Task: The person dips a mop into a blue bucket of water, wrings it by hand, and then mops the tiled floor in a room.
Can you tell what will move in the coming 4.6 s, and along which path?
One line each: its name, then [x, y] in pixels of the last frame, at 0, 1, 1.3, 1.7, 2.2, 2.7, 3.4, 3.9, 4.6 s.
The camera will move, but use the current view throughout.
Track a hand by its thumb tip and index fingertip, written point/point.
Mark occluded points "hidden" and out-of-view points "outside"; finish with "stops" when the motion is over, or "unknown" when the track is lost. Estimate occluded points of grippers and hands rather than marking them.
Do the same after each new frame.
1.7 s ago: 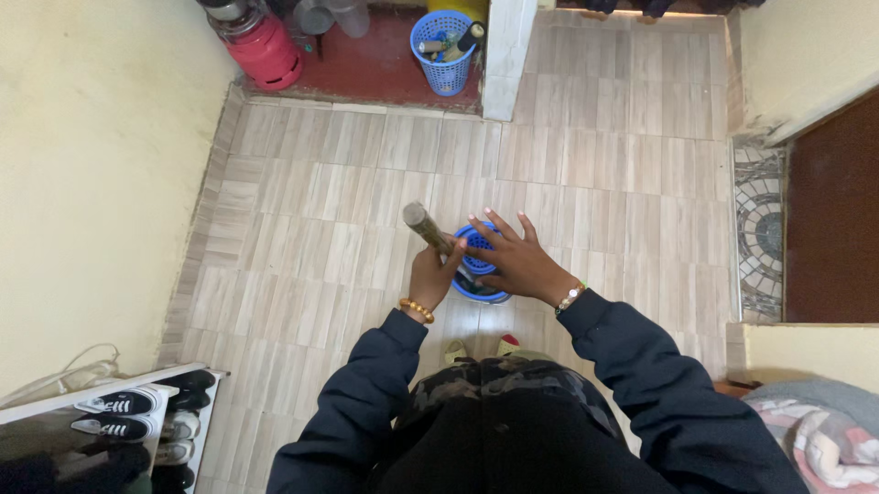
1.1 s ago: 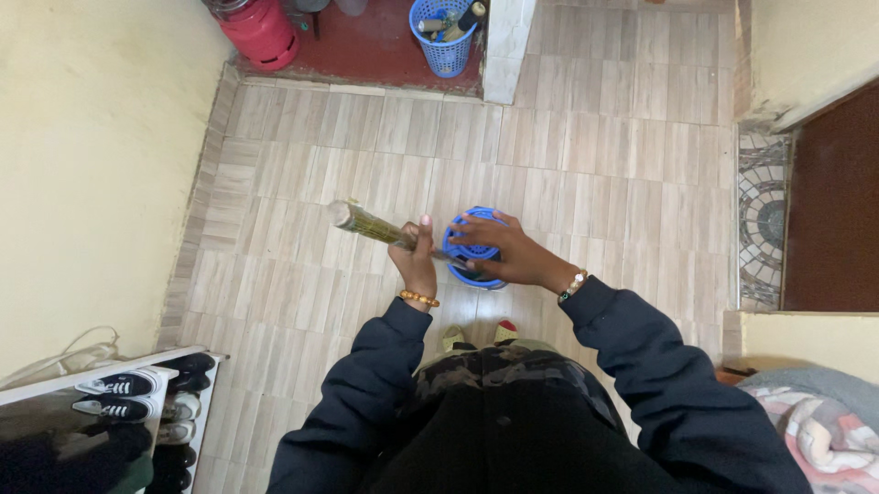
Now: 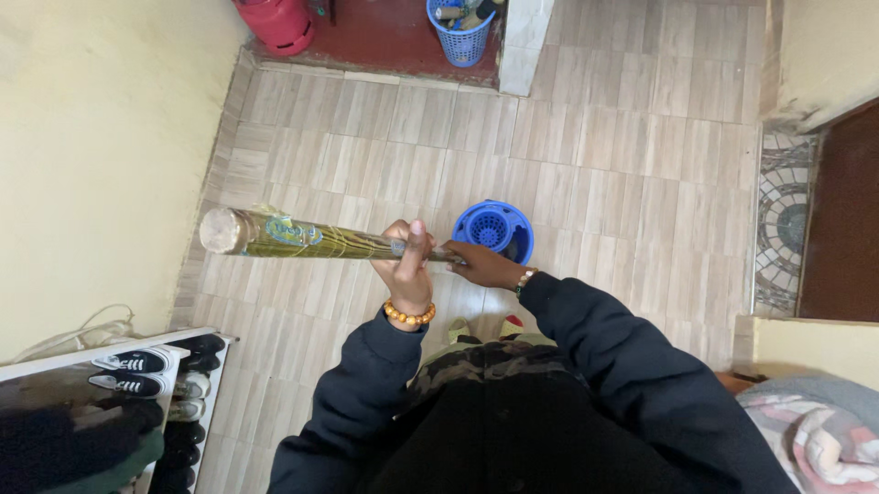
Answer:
string mop with wooden handle: [385, 248] [356, 275] [345, 282] [352, 272] [361, 276] [344, 292] [397, 298] [405, 302] [416, 304]
left hand: [416, 222]/[413, 256] [391, 255]/[395, 279] [375, 259]/[379, 282] [400, 249]/[398, 270] [424, 263]/[414, 282] [384, 274]/[382, 293] [351, 310]/[352, 324] [369, 310]/[367, 323] [373, 306]/[379, 330]
right hand: [448, 269]/[441, 251] [461, 278]/[463, 268] [464, 278]/[464, 271] [458, 281]/[456, 272] [444, 285]/[445, 272] [444, 285]/[442, 273] [455, 282]/[454, 275] [462, 288]/[461, 279] [471, 284]/[474, 274]

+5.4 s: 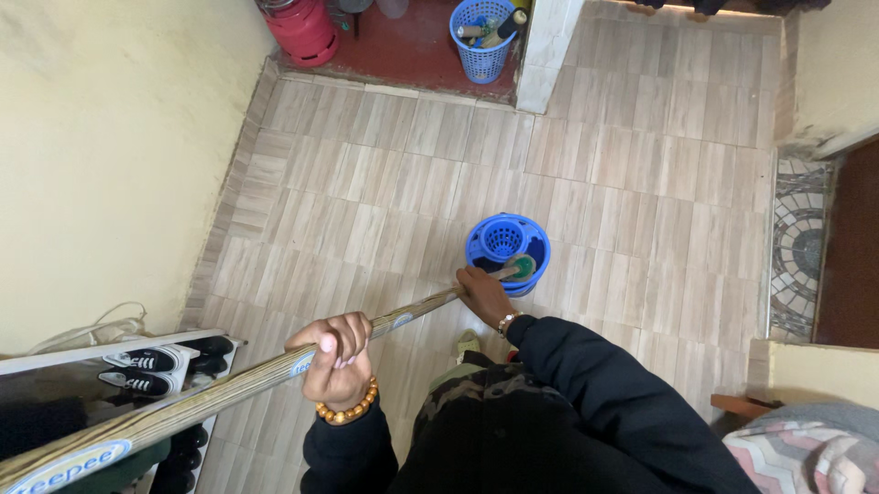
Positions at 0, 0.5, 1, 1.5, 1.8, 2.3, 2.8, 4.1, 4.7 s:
string mop with wooden handle: [401, 317] [387, 319] [383, 303] [392, 279] [380, 281] [375, 285] [382, 290] [391, 285] [375, 279]
left hand: [322, 341]/[331, 362] [279, 361]/[287, 377] [293, 353]/[296, 366] [334, 304]/[333, 320] [308, 314]/[312, 326] [290, 335]/[293, 346] [327, 318]/[329, 333] [310, 309]/[329, 314] [278, 277]/[299, 298]
right hand: [458, 291]/[461, 281] [447, 285]/[452, 280] [444, 269]/[451, 264] [440, 255]/[438, 246] [428, 254]/[426, 248] [412, 255]/[418, 253] [421, 270]/[411, 246] [440, 272]/[435, 264] [435, 267]/[435, 258]

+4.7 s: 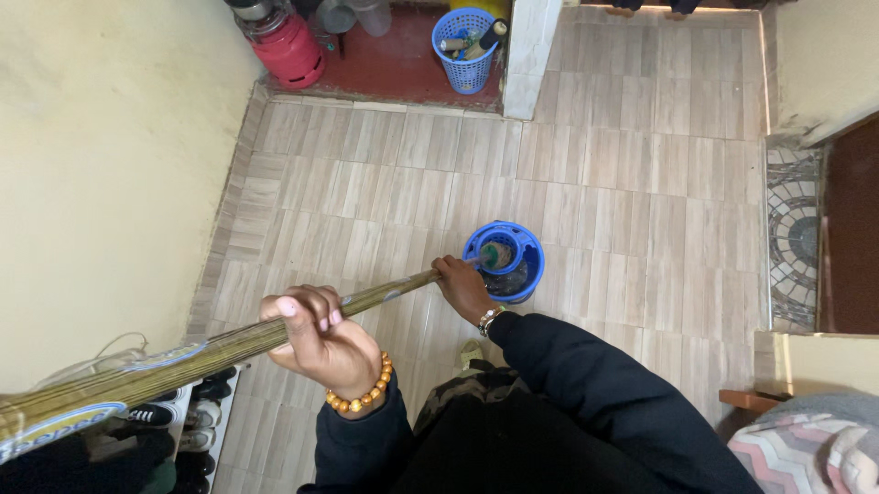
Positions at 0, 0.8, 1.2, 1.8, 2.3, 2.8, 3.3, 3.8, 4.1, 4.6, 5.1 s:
string mop with wooden handle: [378, 295] [374, 287] [377, 292] [386, 295] [384, 292] [370, 295] [379, 296] [384, 302] [384, 306] [379, 308] [366, 317]
left hand: [281, 301]/[303, 321] [307, 286]/[311, 298] [294, 289]/[312, 310] [328, 312]/[336, 325] [345, 305]/[343, 322] [273, 295]/[294, 321] [327, 290]/[319, 325] [338, 306]/[316, 336] [341, 312]/[321, 339] [333, 320]/[315, 347] [285, 331]/[283, 333]
right hand: [437, 278]/[436, 270] [429, 277]/[424, 265] [430, 278]/[429, 265] [407, 285]/[416, 282] [410, 281]/[413, 279] [410, 269]/[420, 273] [415, 264]/[430, 271] [416, 275]/[427, 279] [416, 279]/[428, 282] [416, 284]/[424, 284] [409, 282]/[423, 287]

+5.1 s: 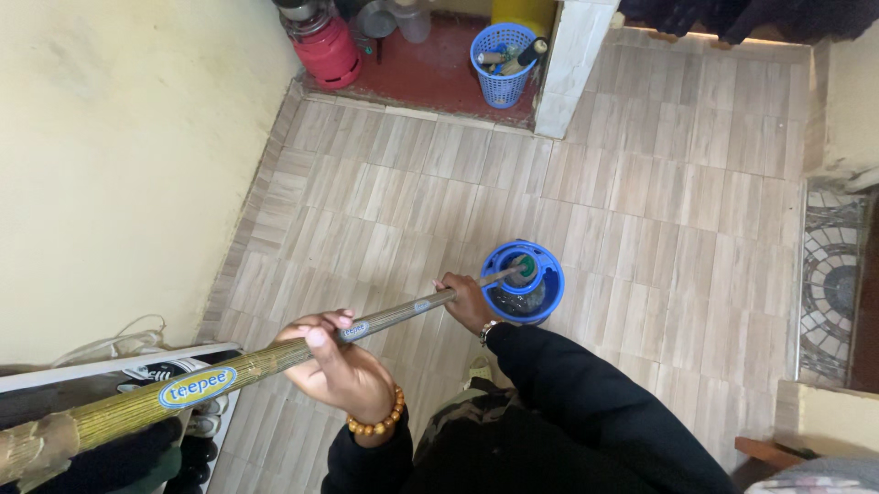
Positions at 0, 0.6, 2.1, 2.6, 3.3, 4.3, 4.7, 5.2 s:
string mop with wooden handle: [391, 317] [392, 314] [439, 298] [443, 298] [446, 302] [425, 289] [420, 292] [417, 297]
left hand: [319, 325]/[316, 326] [302, 312]/[319, 341] [422, 289]/[401, 315] [429, 301]/[398, 316] [434, 316]/[403, 322] [400, 266]/[393, 290] [380, 268]/[375, 293] [373, 285]/[369, 309]
right hand: [433, 285]/[446, 291] [434, 293]/[448, 293] [473, 295]/[486, 288] [479, 297]/[491, 292] [475, 293]/[485, 292] [472, 283]/[475, 283] stops

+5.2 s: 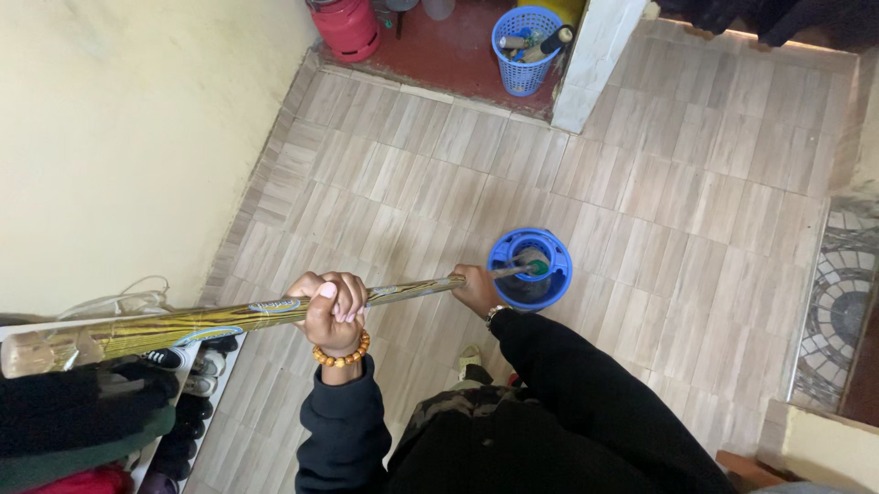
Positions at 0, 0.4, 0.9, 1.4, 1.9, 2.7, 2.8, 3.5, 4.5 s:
string mop with wooden handle: [389, 294] [390, 299] [396, 308] [420, 320] [411, 344] [311, 329] [303, 329] [258, 321] [358, 277]
left hand: [328, 285]/[324, 307] [328, 294]/[325, 316] [335, 307]/[333, 327] [363, 328]/[360, 352] [275, 423]/[297, 420] outside outside outside [331, 296]/[326, 298]
right hand: [455, 285]/[452, 281] [458, 288]/[457, 285] [467, 292]/[466, 290] [477, 294]/[476, 295] [470, 302]/[472, 305] [380, 294]/[384, 295] [373, 295]/[377, 296] [320, 288]/[326, 293] [376, 263]/[380, 256]

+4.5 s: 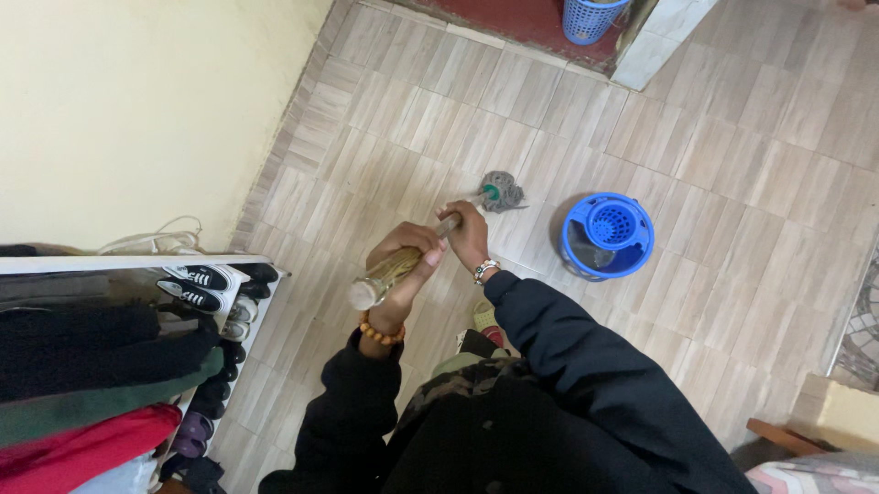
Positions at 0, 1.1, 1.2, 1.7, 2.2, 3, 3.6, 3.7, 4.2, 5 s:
string mop with wooden handle: [439, 231] [457, 263] [460, 254] [488, 185] [480, 170] [408, 200] [383, 206] [385, 203] [410, 192] [464, 173]
left hand: [439, 253]/[432, 255] [445, 333]/[451, 317] [448, 324]/[454, 310] [499, 229]/[494, 220] [497, 211]/[484, 202] [411, 233]/[405, 230] [313, 207]/[337, 221] [311, 204]/[335, 216] [344, 210]/[366, 212] [393, 167]/[418, 186]
right hand: [444, 215]/[447, 208] [455, 242]/[462, 243] [457, 235]/[463, 236] [476, 181]/[485, 169] [467, 170]/[474, 166] [409, 211]/[417, 210] [406, 217]/[405, 210] [408, 216]/[402, 206] [433, 196]/[438, 193] [481, 185]/[483, 179]

